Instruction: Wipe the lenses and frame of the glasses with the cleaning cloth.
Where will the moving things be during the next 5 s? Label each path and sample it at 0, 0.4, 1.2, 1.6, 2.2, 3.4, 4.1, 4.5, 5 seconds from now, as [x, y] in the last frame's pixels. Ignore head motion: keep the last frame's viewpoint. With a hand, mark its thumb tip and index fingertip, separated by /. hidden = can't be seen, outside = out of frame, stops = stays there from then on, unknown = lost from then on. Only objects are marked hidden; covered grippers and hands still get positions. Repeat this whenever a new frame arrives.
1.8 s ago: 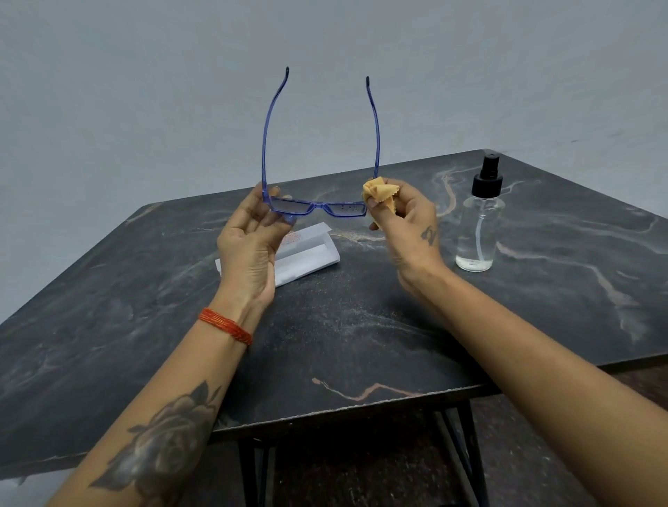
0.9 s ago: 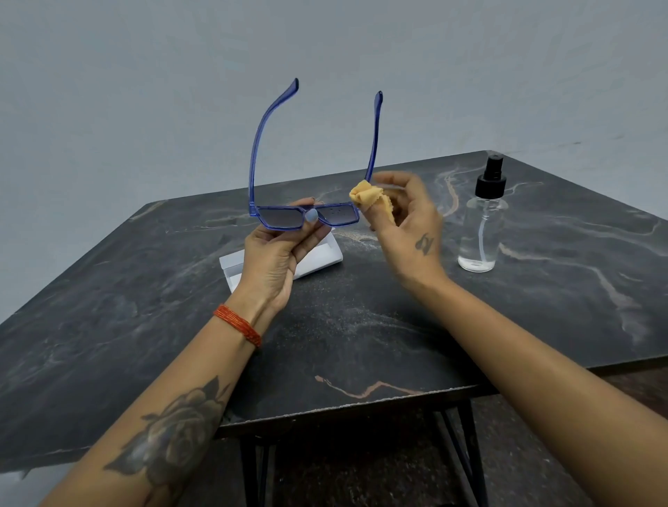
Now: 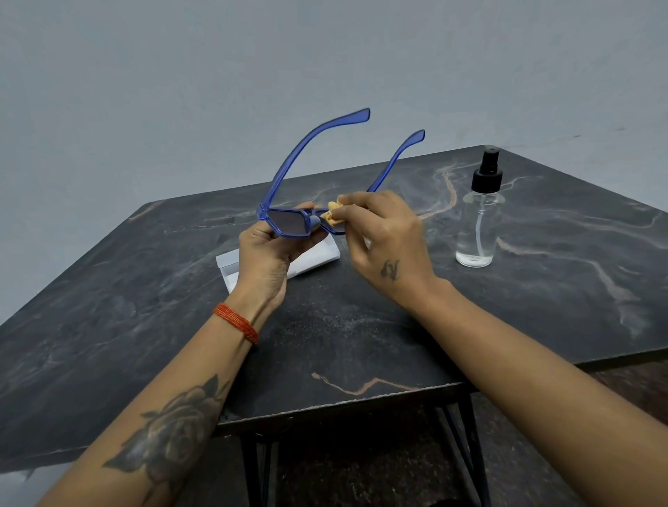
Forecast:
right hand: [353, 218]/[341, 211] [362, 221]/[345, 220] [346, 216]/[333, 197] [368, 222]/[343, 222] [363, 227]/[341, 223] [347, 215]/[332, 203] [345, 222]/[329, 205] [350, 225]/[331, 213] [357, 231]/[346, 226]

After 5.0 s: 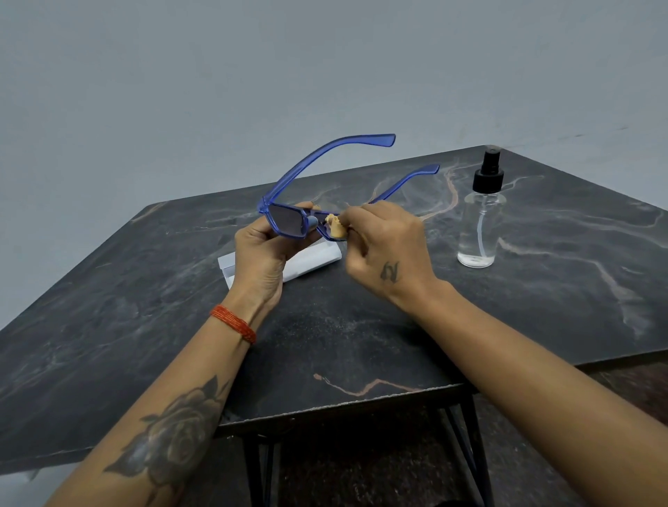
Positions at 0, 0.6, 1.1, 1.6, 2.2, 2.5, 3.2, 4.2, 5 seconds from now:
right hand: [358, 232]/[347, 227] [348, 230]/[324, 214] [350, 223]/[332, 213] [348, 231]/[335, 222] [347, 227]/[329, 215] [343, 222]/[330, 205] [351, 224]/[344, 212] [343, 222]/[339, 219] [349, 225]/[338, 223]

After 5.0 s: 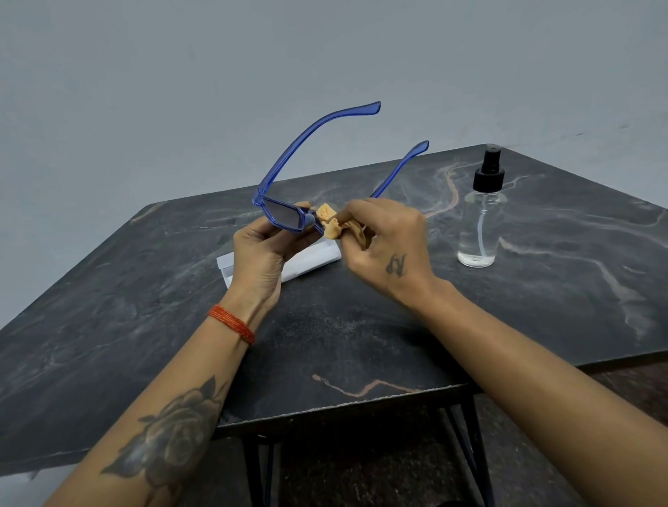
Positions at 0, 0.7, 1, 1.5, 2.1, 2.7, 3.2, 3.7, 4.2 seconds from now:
right hand: [349, 227]/[338, 225] [348, 230]/[343, 226] [346, 226]/[333, 215] [345, 226]/[334, 218] [349, 226]/[335, 216] [344, 225]/[332, 211] [346, 228]/[332, 215] [353, 236]/[346, 229] [342, 230]/[331, 222]

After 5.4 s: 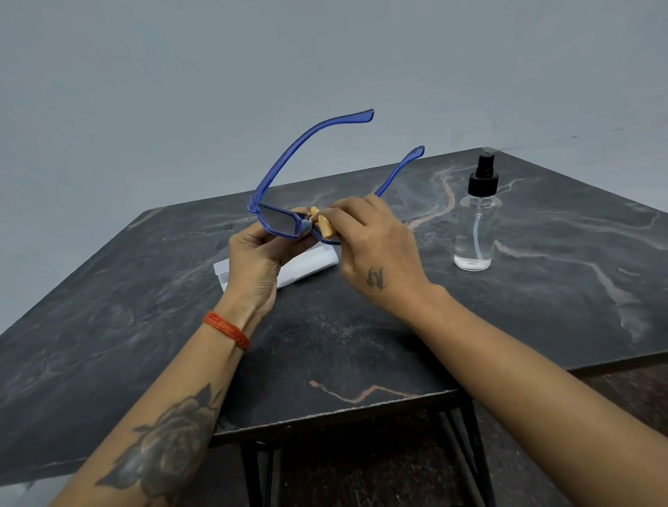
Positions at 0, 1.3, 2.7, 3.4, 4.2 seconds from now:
blue-framed sunglasses: [305, 218] [299, 208] stops
yellow cleaning cloth: [323, 224] [345, 204] [324, 219] stops
left hand: [306, 226]/[307, 214] [304, 216]/[302, 217] stops
right hand: [342, 233]/[326, 217] [364, 204]/[350, 188] [343, 217]/[330, 216] [344, 212]/[330, 217] [352, 218]/[331, 223]

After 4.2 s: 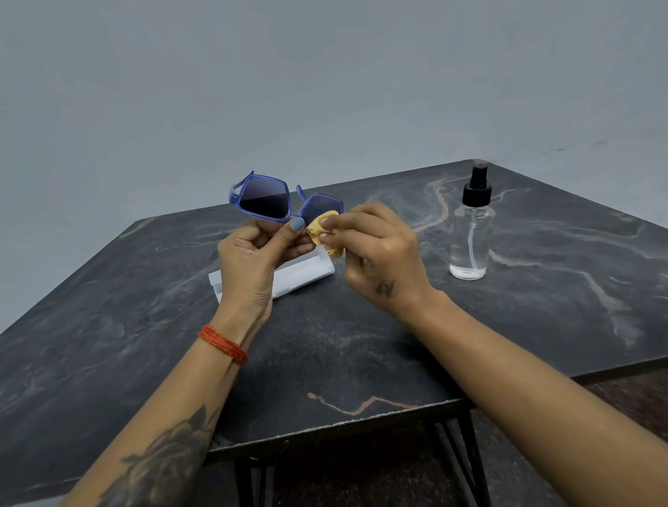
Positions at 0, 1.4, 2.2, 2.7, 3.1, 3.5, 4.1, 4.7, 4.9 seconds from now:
yellow cleaning cloth: [325, 230] [319, 228] [318, 230] [335, 213] [316, 227] [338, 217] [324, 235] [320, 223] [331, 211]
right hand: [349, 227]/[328, 232] [339, 225]/[318, 222] [341, 228]/[318, 227] [357, 221]/[339, 206] [341, 223]/[319, 213] [364, 229]/[347, 220] [352, 233]/[330, 230] [348, 228]/[325, 211] [357, 218]/[337, 198]

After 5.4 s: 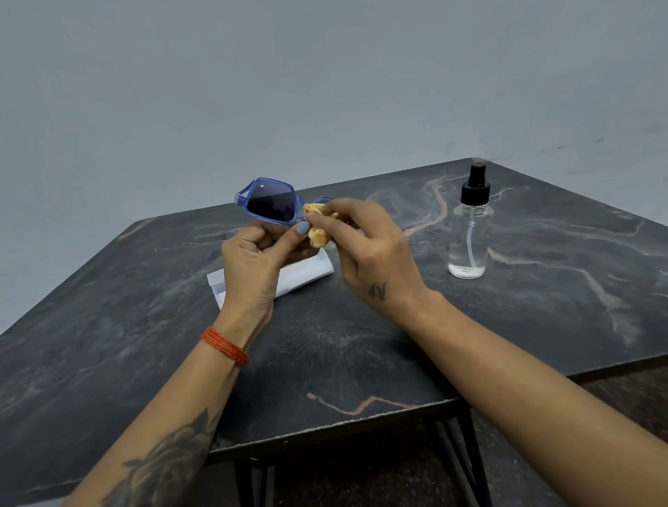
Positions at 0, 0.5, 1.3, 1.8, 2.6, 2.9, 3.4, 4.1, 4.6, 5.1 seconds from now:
blue-framed sunglasses: [300, 217] [292, 215] [281, 210] [276, 203] [263, 204] [245, 210] [260, 234] [262, 228] [252, 211] [256, 210]
yellow cleaning cloth: [317, 224] [340, 210] [338, 217] [340, 219] [363, 209] [391, 193] [251, 191] [340, 206] [393, 200] [395, 289]
left hand: [306, 226]/[303, 228] [298, 225]/[295, 227] [287, 222]/[284, 227] [275, 215]/[283, 223] [258, 224]/[270, 222] [225, 224]/[247, 217] [255, 242]/[278, 235] [252, 238]/[275, 229] [240, 225]/[256, 223] [250, 226]/[261, 224]
right hand: [342, 221]/[320, 209] [358, 216]/[343, 195] [357, 227]/[339, 209] [350, 223]/[340, 199] [381, 216]/[363, 194] [401, 191]/[391, 161] [282, 190]/[253, 186] [341, 198]/[344, 203] [381, 199]/[394, 185] [421, 279]/[394, 278]

